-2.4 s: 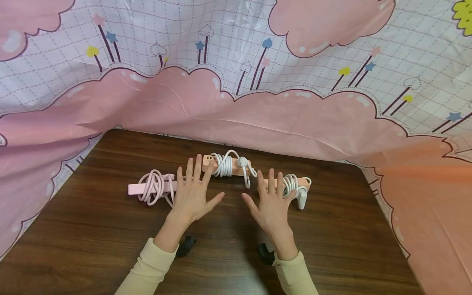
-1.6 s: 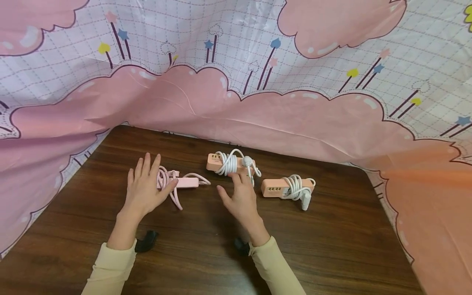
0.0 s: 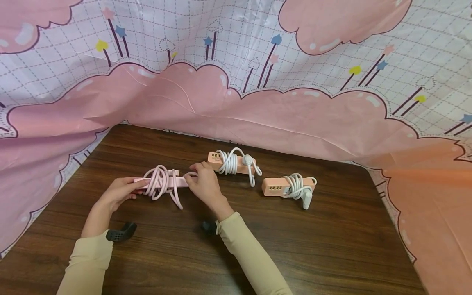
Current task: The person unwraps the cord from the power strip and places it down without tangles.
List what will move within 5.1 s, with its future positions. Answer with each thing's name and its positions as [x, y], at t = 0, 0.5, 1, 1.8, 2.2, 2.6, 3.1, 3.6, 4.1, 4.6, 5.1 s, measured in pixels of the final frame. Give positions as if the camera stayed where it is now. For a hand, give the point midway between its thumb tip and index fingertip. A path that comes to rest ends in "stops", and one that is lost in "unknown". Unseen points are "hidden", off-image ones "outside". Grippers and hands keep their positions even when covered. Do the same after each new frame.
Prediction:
pink power strip with pink cord: [165, 183] [166, 186] [178, 189] [223, 197] [244, 198] [255, 199] [261, 201] [261, 203] [258, 199] [241, 179] [242, 188]
left hand: [154, 182] [156, 187] [165, 184] [203, 192] [223, 192] [235, 193] [240, 194] [242, 197] [237, 192] [220, 176] [218, 183]
right hand: [193, 172] [197, 172] [208, 169] [241, 180] [254, 187] [264, 192] [267, 196] [267, 202] [267, 197] [276, 209] [320, 171]

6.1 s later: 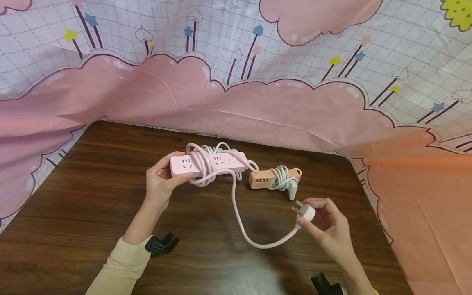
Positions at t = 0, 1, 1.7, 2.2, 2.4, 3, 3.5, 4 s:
pink power strip with pink cord: [209, 164] [207, 177] [202, 169] [205, 167] [207, 169] [214, 170] [219, 174] [221, 175]
left hand: [193, 165] [185, 173] [179, 164] [182, 163] [184, 164] [191, 165] [196, 168] [197, 169]
right hand: [303, 212] [418, 155] [389, 225] [346, 252] [339, 256] [327, 255] [303, 194] [273, 188]

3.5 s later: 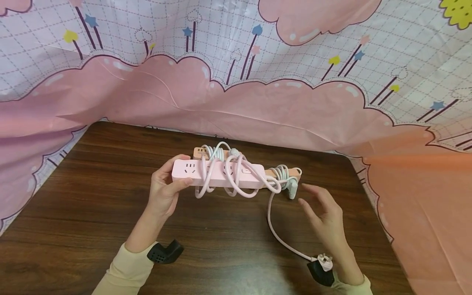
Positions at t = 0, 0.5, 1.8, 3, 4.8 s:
pink power strip with pink cord: [219, 174] [220, 175] [206, 164] [188, 158] [212, 174]
left hand: [196, 168] [197, 168] [181, 161] [162, 155] [185, 165]
right hand: [302, 193] [273, 187] [285, 201] [327, 248] [247, 181]

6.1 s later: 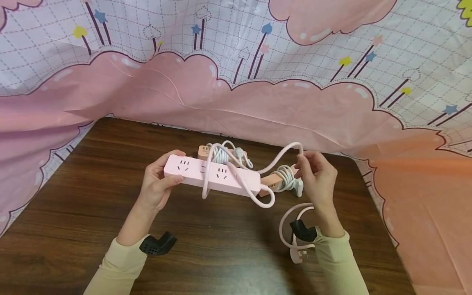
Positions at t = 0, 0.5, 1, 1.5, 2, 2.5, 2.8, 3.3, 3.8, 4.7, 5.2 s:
pink power strip with pink cord: [213, 175] hidden [177, 151] [131, 168] [93, 185] [95, 193] [100, 194] [113, 208] [120, 212] [150, 209] [150, 209]
left hand: [189, 164] [182, 157] [158, 149] [106, 163] [68, 182] [68, 193] [74, 197] [91, 211] [96, 217] [115, 198] [167, 165]
right hand: [301, 158] [307, 193] [299, 208] [337, 204] [335, 218] [323, 229] [316, 227] [307, 222] [303, 217] [297, 205] [280, 186]

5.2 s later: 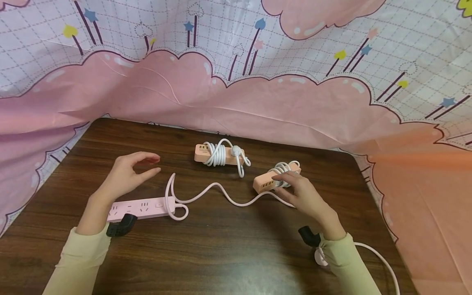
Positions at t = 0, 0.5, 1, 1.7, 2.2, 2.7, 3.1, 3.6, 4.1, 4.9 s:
peach power strip with white cord: [219, 155] [219, 155] [219, 155] [219, 154] [219, 155] [219, 155] [219, 155] [226, 151] [232, 159] [235, 168]
left hand: [163, 165] [185, 154] [193, 146] [204, 145] [207, 150] [210, 155] [210, 154] [213, 151] [217, 159] [219, 167]
right hand: [277, 184] [261, 170] [250, 159] [248, 153] [243, 150] [243, 152] [248, 149] [254, 144] [256, 150] [254, 166]

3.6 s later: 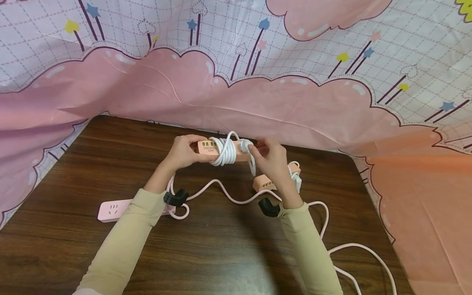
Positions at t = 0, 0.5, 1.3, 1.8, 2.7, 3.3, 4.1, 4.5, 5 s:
peach power strip with white cord: [227, 151] [233, 159] [236, 168] [236, 171] [225, 162] [223, 157] [237, 165] [241, 168] [240, 171]
left hand: [214, 151] [218, 159] [220, 167] [220, 169] [210, 163] [207, 157] [220, 164] [224, 166] [222, 168]
right hand: [255, 145] [258, 150] [255, 166] [257, 171] [263, 173] [270, 202] [259, 220] [261, 189] unknown

